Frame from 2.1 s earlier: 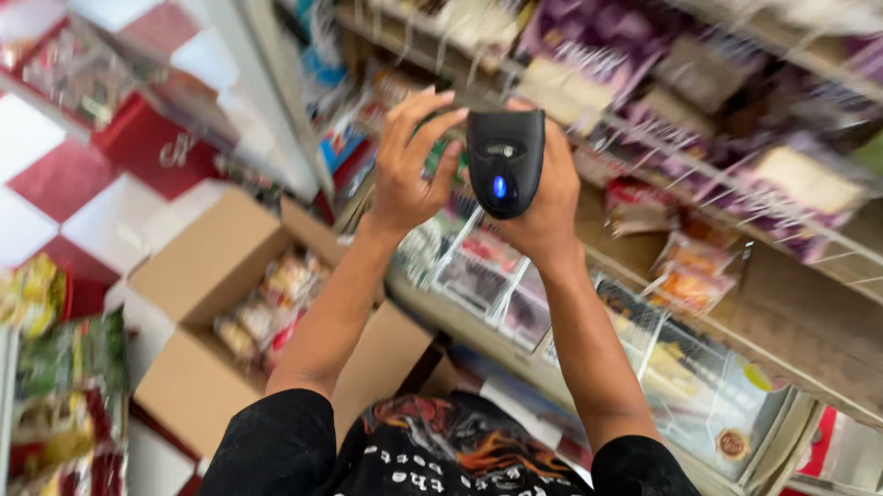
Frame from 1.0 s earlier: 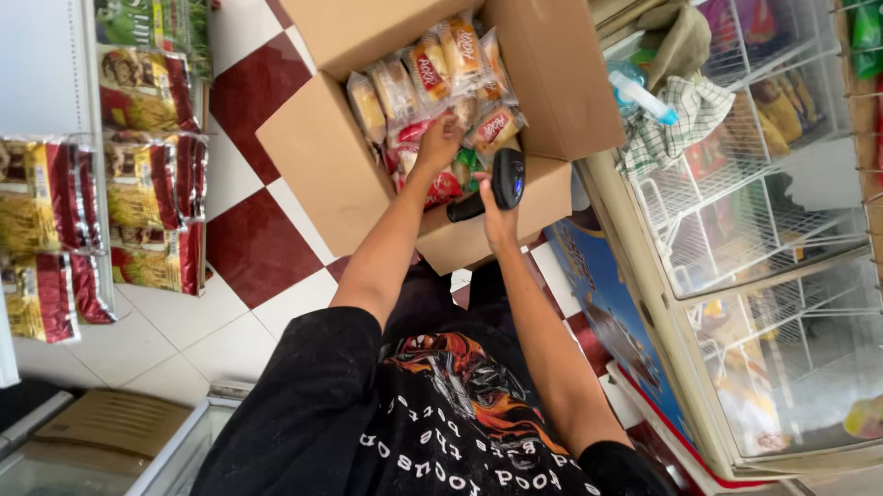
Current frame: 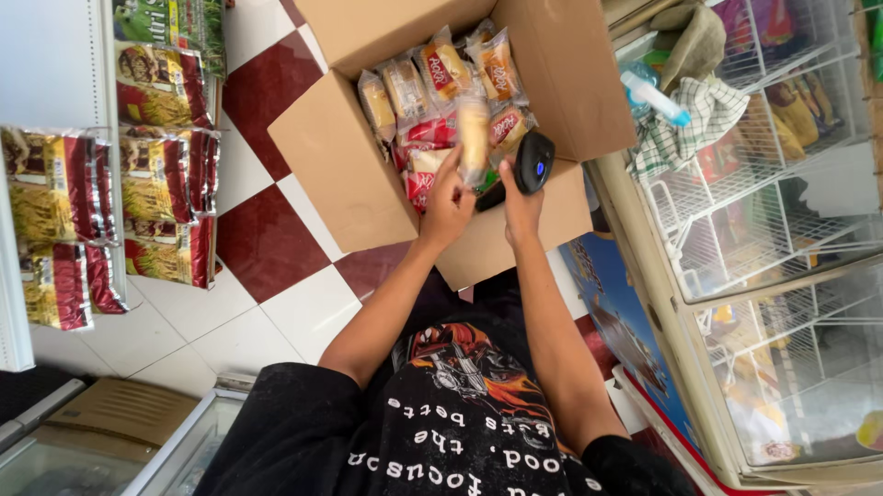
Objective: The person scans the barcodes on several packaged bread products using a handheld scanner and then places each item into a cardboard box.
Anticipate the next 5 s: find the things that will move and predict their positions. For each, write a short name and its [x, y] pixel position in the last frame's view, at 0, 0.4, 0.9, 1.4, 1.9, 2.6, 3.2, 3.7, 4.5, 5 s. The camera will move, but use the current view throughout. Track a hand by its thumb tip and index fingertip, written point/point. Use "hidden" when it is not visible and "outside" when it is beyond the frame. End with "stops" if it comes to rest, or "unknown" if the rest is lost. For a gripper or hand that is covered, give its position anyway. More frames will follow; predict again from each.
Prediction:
black handheld barcode scanner: [533, 163] [555, 159] [585, 256] [616, 313] [637, 348] [612, 338] [622, 328] [589, 358] [787, 447] outside
bread packet with orange label: [472, 138] [493, 161] [515, 276] [537, 311] [527, 339] [571, 262] [615, 247] [659, 260] [698, 355] hidden
left hand: [466, 186]/[458, 190] [501, 228]/[494, 228] [487, 345]/[473, 343] [528, 347]/[535, 273] [534, 350]/[544, 313] [541, 263]/[548, 261] [565, 248]/[566, 252] [590, 255]/[587, 257] [650, 346]/[677, 302] unknown
right hand: [503, 164]/[508, 156] [524, 165]/[531, 159] [534, 267]/[558, 247] [558, 317]/[588, 285] [572, 334]/[597, 331] [572, 324]/[614, 326] [572, 324]/[587, 322] [529, 374]/[546, 354] [716, 413]/[761, 398] unknown

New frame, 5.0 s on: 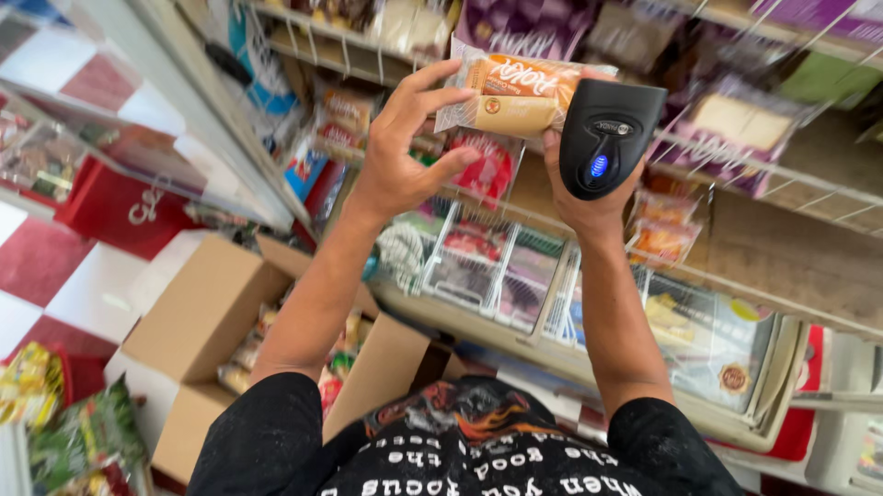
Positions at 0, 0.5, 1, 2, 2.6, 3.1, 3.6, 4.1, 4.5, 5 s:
black handheld barcode scanner: [607, 136] outside outside [386, 290] [352, 376] [332, 380] [340, 377] [337, 370] [361, 355] [402, 346]
bread packet with orange label: [513, 94] outside outside hidden hidden hidden hidden hidden hidden hidden
bread packet with red label: [262, 362] [262, 362] [262, 362] [262, 362] [262, 362] [262, 362] [245, 370] [246, 369] [274, 355] [318, 372]
left hand: [468, 140]/[461, 89] outside outside [345, 288]/[346, 286] [315, 418]/[306, 412] [294, 377]/[267, 399] [274, 388]/[259, 403] [301, 412]/[251, 409] [317, 392]/[305, 366] [362, 424]/[360, 400]
right hand: [552, 128]/[593, 83] outside outside [366, 312]/[377, 295] [342, 390]/[342, 380] [319, 395]/[318, 389] [326, 391]/[325, 392] [318, 392]/[320, 373] [341, 374]/[344, 355] [376, 376]/[380, 357]

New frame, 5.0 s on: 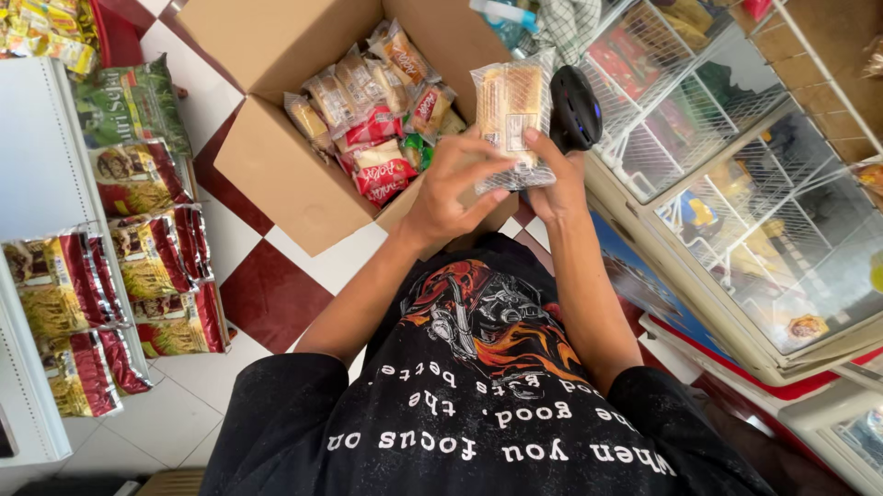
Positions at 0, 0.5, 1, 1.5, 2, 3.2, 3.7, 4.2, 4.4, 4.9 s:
black handheld barcode scanner: [575, 109] [585, 129] [624, 127] [634, 137] [623, 140] [593, 164] [741, 134] outside hidden hidden
bread packet with red label: [513, 117] [513, 119] [507, 104] [524, 111] [508, 111] [532, 115] [657, 87] outside hidden hidden
left hand: [508, 193]/[524, 169] [511, 156]/[504, 106] [532, 143]/[521, 104] [544, 136]/[540, 108] [515, 121]/[518, 111] [543, 129]/[539, 93] [629, 104]/[673, 60] outside unknown
right hand: [529, 135]/[535, 108] [534, 151]/[559, 125] [566, 141]/[592, 119] [571, 147]/[595, 134] [577, 146]/[585, 141] [550, 171]/[554, 168] [663, 129]/[723, 104] outside unknown

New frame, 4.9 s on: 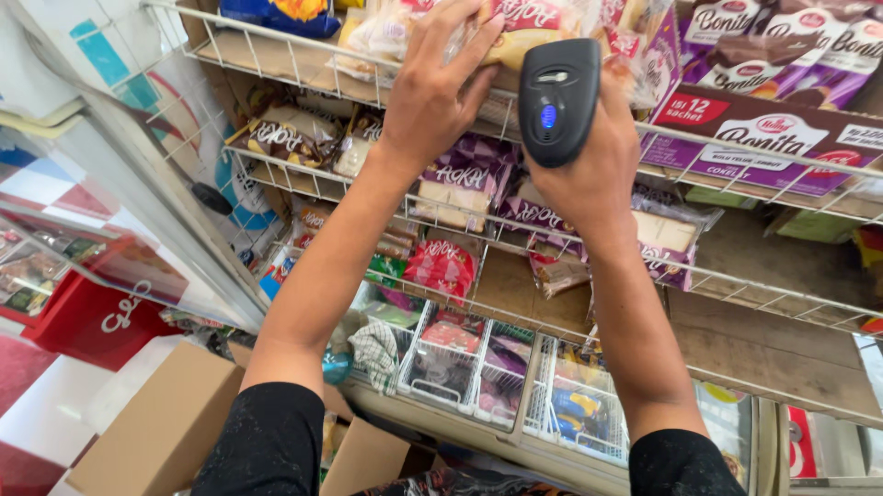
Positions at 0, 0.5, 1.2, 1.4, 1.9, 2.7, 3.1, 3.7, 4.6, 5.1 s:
black handheld barcode scanner: [559, 101] [538, 76] [484, 203] [397, 336] [332, 462] [309, 484] [306, 482] [336, 452] [465, 407] [492, 402]
bread packet with red label: [524, 28] [524, 6] hidden hidden hidden hidden hidden hidden hidden hidden
bread packet with red label: [311, 490] [311, 490] [311, 490] [311, 490] [311, 490] outside outside [296, 481] [406, 432] [444, 428]
left hand: [496, 72]/[503, 17] [494, 37]/outside [416, 204]/[418, 191] [358, 336]/[358, 331] outside outside outside outside/[271, 489] [381, 456]/[373, 455] [435, 444]/[428, 396]
right hand: [530, 118]/[551, 84] [515, 112]/[541, 63] [444, 215]/[468, 160] [371, 359]/[378, 314] [319, 485]/[317, 466] outside/[295, 491] outside/[291, 494] [317, 473]/[327, 472] [437, 420]/[450, 405] [465, 412]/[474, 397]

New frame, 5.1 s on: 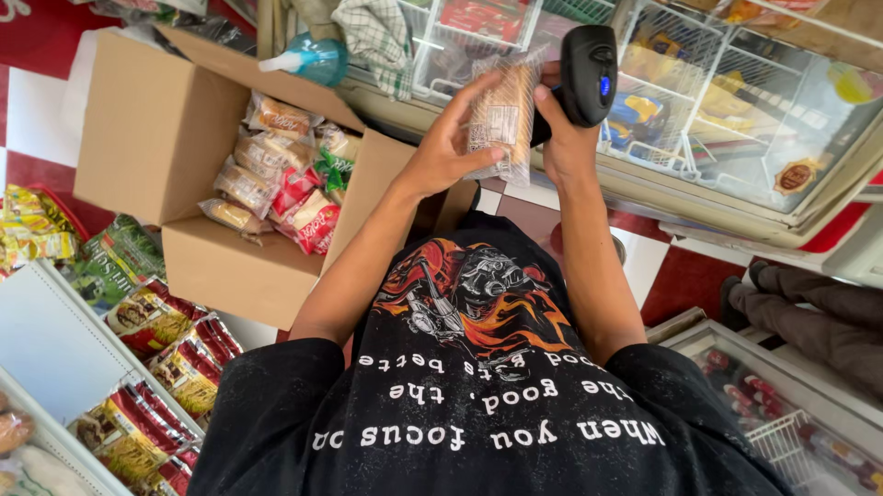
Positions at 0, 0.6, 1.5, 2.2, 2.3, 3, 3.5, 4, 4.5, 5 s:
black handheld barcode scanner: [586, 76] [638, 102] [639, 105] [620, 93] [578, 98] [521, 100] [508, 45] [446, 40] [407, 92] [390, 112]
bread packet with red label: [502, 116] [538, 68] [539, 78] [493, 35] [477, 32] [448, 36] [402, 68] [357, 95] [308, 91] [308, 90]
left hand: [497, 153]/[483, 74] [552, 95]/[526, 41] [547, 100]/[544, 91] [506, 54]/[519, 44] [492, 46]/[507, 37] [449, 46]/[464, 29] [401, 79]/[417, 58] [341, 98]/[371, 75] [302, 103]/[332, 71] [301, 101]/[329, 74]
right hand: [539, 93]/[555, 66] [583, 104]/[608, 83] [587, 122]/[606, 109] [574, 112]/[580, 103] [541, 121]/[542, 113] [489, 125]/[488, 127] [457, 79]/[470, 65] [415, 84]/[420, 70] [386, 129]/[391, 120] [371, 149]/[371, 139]

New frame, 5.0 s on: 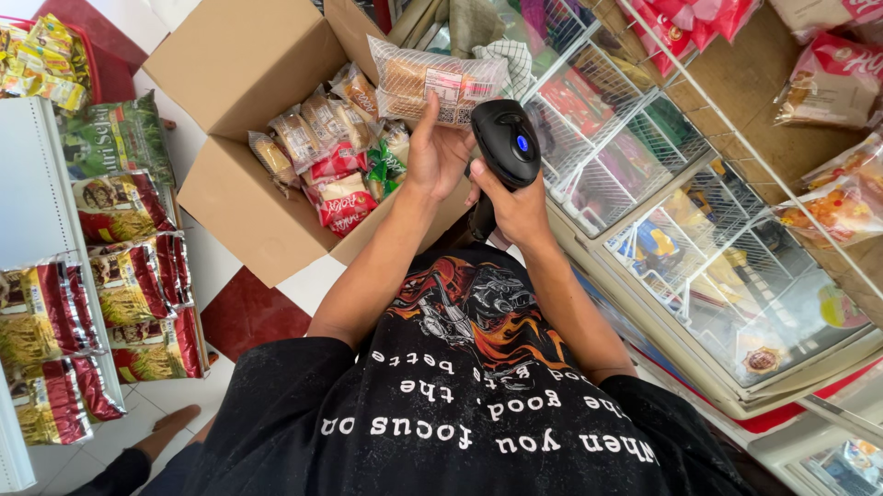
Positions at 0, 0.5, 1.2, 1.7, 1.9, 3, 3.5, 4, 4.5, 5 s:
black handheld barcode scanner: [506, 143] [550, 136] outside hidden hidden hidden [626, 93] [414, 162] [413, 160] [411, 150]
bread packet with red label: [436, 87] [464, 93] [812, 67] hidden hidden hidden hidden hidden hidden hidden
left hand: [428, 94]/[461, 84] [485, 102]/[472, 72] [718, 92]/[789, 53] unknown
right hand: [474, 164]/[475, 156] [509, 153]/[514, 142] [824, 131]/outside unknown

